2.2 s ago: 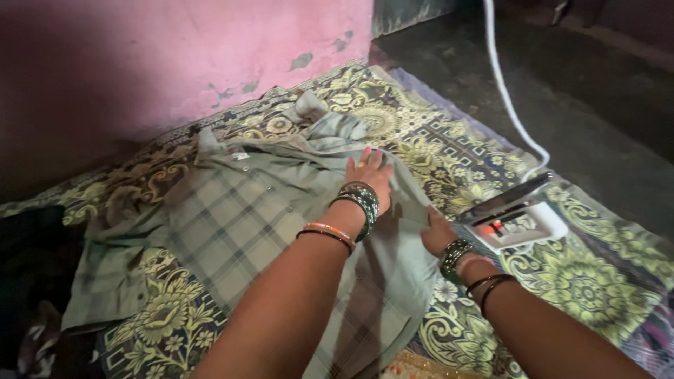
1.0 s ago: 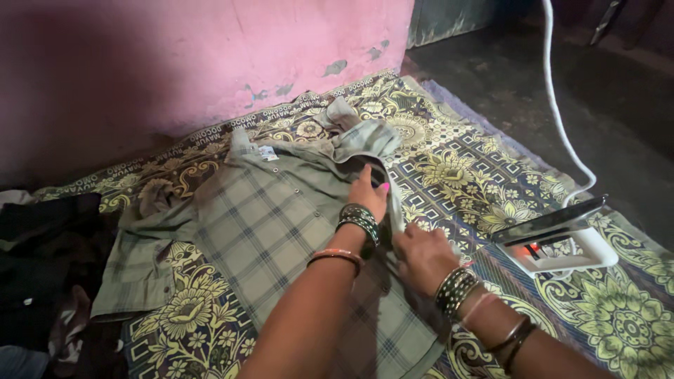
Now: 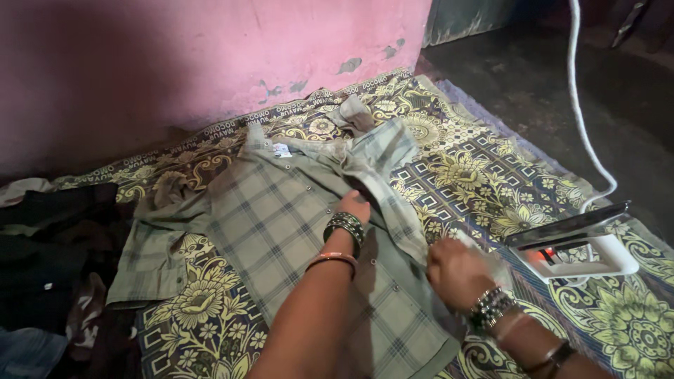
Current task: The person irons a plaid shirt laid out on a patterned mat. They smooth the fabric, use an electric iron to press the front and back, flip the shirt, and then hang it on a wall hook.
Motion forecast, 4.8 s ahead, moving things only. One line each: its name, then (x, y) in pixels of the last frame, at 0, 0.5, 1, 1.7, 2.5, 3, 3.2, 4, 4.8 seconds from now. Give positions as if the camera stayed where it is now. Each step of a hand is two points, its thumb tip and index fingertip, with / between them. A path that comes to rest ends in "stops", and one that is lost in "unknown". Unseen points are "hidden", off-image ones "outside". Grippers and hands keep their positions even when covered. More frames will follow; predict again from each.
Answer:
grey-green plaid shirt: (321, 242) (323, 235) (329, 236) (328, 239) (318, 246) (323, 249) (330, 249) (336, 239) (335, 234)
left hand: (368, 202)/(357, 191) (377, 173)/(370, 161) (345, 155)/(349, 134) (299, 187)/(297, 170) (299, 212)/(287, 184) (310, 224)/(299, 198) (304, 194)/(290, 205) (366, 240)/(364, 209) (314, 172)/(304, 158)
right hand: (432, 265)/(433, 262) (423, 246)/(430, 236) (452, 286)/(449, 253) (437, 267)/(449, 257) (415, 303)/(416, 294) (444, 292)/(455, 288) (486, 289)/(517, 303) (528, 304)/(543, 305) (404, 179)/(404, 170)

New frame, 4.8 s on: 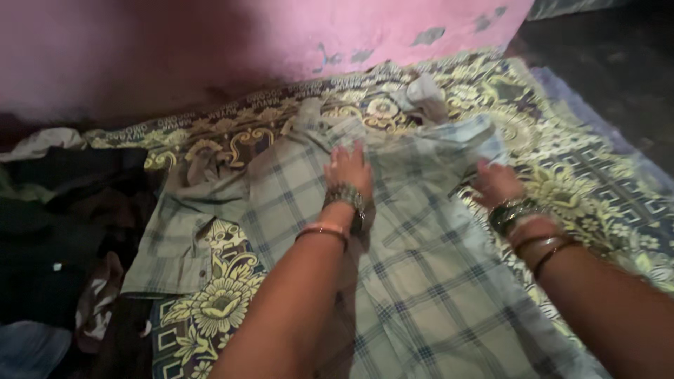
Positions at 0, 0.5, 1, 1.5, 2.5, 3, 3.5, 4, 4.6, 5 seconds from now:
grey-green plaid shirt: (379, 242) (372, 238) (375, 232) (363, 228) (368, 227) (364, 222) (366, 222) (361, 220) (359, 212) (355, 216)
left hand: (367, 167)/(358, 148) (355, 162)/(348, 148) (360, 155)/(336, 135) (333, 143)/(323, 132) (380, 166)/(369, 141) (363, 141)/(357, 121) (369, 121)/(366, 109) (338, 92)/(334, 90) (389, 139)/(385, 104) (362, 139)/(353, 125)
right hand: (472, 190)/(474, 177) (481, 130)/(483, 138) (424, 168)/(444, 135) (397, 214)/(413, 177) (447, 193)/(469, 170) (427, 199)/(438, 168) stops

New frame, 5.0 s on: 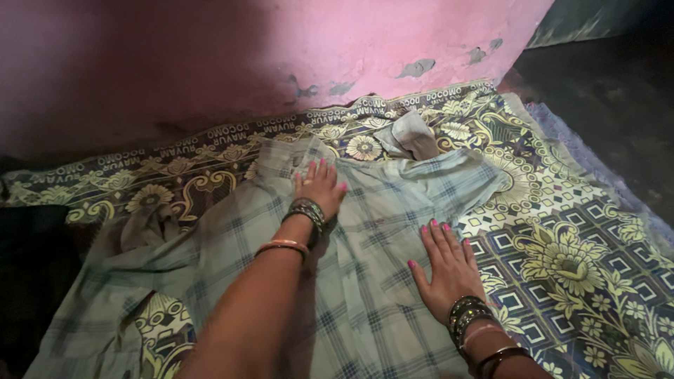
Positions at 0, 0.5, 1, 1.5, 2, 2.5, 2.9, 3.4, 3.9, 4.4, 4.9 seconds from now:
grey-green plaid shirt: (332, 274) (341, 275) (342, 275) (342, 272) (343, 275) (347, 268) (346, 270) (340, 266) (339, 283) (349, 313) (356, 344)
left hand: (341, 184)/(331, 166) (307, 206)/(311, 201) (306, 188)/(307, 189) (315, 180)/(309, 179) (312, 185)/(313, 182) (308, 195)/(313, 186) (320, 164)/(311, 161) (289, 171)/(283, 155) (339, 230)/(331, 200) (354, 312)/(339, 270) outside
right hand: (413, 264)/(426, 227) (415, 263)/(427, 226) (414, 262)/(426, 226) (415, 262)/(426, 227) (350, 270)/(355, 231) (346, 273)/(353, 233) (346, 275)/(356, 232) (340, 279)/(350, 237) (342, 307)/(352, 247) outside outside

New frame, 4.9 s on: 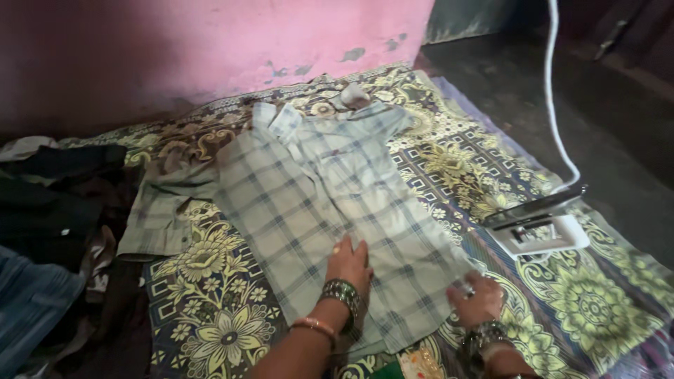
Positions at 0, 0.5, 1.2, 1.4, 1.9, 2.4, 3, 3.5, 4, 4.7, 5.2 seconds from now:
grey-green plaid shirt: (326, 211) (333, 217) (335, 215) (335, 220) (335, 218) (337, 221) (337, 222) (338, 222) (336, 224) (330, 226) (328, 222)
left hand: (370, 272)/(363, 244) (364, 262)/(353, 266) (377, 265)/(363, 268) (373, 258)/(360, 264) (373, 262)/(364, 266) (390, 348)/(389, 317) (399, 354)/(399, 337) (403, 353)/(402, 345) (375, 283)/(370, 248) (378, 273)/(374, 238) (377, 273)/(373, 241)
right hand: (448, 291)/(472, 277) (498, 276)/(486, 275) (500, 261)/(495, 262) (498, 264)/(497, 267) (474, 265)/(503, 265) (398, 299)/(401, 276) (399, 294)/(396, 288) (397, 296)/(393, 264) (427, 288)/(442, 260) (467, 281)/(485, 264) (431, 258)/(438, 234)

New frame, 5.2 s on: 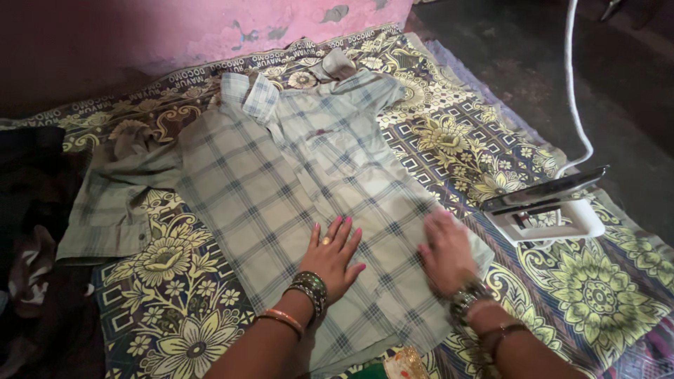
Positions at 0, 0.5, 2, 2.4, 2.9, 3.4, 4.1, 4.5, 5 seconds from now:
white electric iron: (546, 207) (546, 207) (546, 207) (546, 207) (546, 207) (546, 207) (546, 207) (545, 205) (469, 202)
left hand: (362, 266)/(357, 230) (382, 260)/(379, 226) (321, 165)/(312, 140) (309, 144)/(299, 121) (346, 173)/(341, 152) (380, 233)/(373, 196) (400, 250)/(386, 211) (400, 257)/(391, 218) (337, 212)/(332, 205)
right hand: (422, 245)/(430, 219) (399, 240)/(411, 211) (365, 181)/(373, 157) (349, 175)/(362, 148) (355, 179)/(363, 153) (408, 247)/(428, 219) (501, 255)/(546, 259) (531, 224)/(562, 226) (485, 194)/(500, 182)

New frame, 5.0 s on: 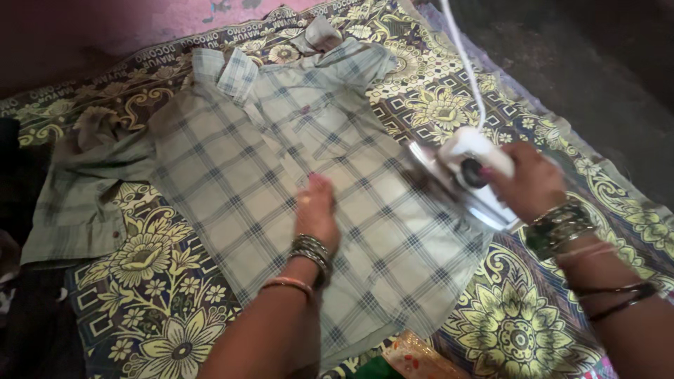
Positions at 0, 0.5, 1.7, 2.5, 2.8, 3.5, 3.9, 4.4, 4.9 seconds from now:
white electric iron: (469, 181) (393, 230) (337, 187) (415, 212) (374, 156) (391, 216) (317, 164) (301, 145) (294, 127)
left hand: (327, 197)/(322, 189) (296, 191)/(299, 177) (277, 172)/(277, 162) (299, 168)/(290, 154) (301, 166)/(285, 140) (273, 159)/(252, 134) (268, 154)/(254, 134) (230, 132)/(217, 114) (236, 123)/(224, 103)
right hand: (486, 171)/(501, 157) (398, 225)/(402, 216) (334, 177)/(344, 168) (418, 201)/(423, 192) (370, 143)/(382, 136) (390, 205)/(391, 186) (314, 152)/(317, 136) (297, 133)/(301, 123) (282, 113)/(296, 105)

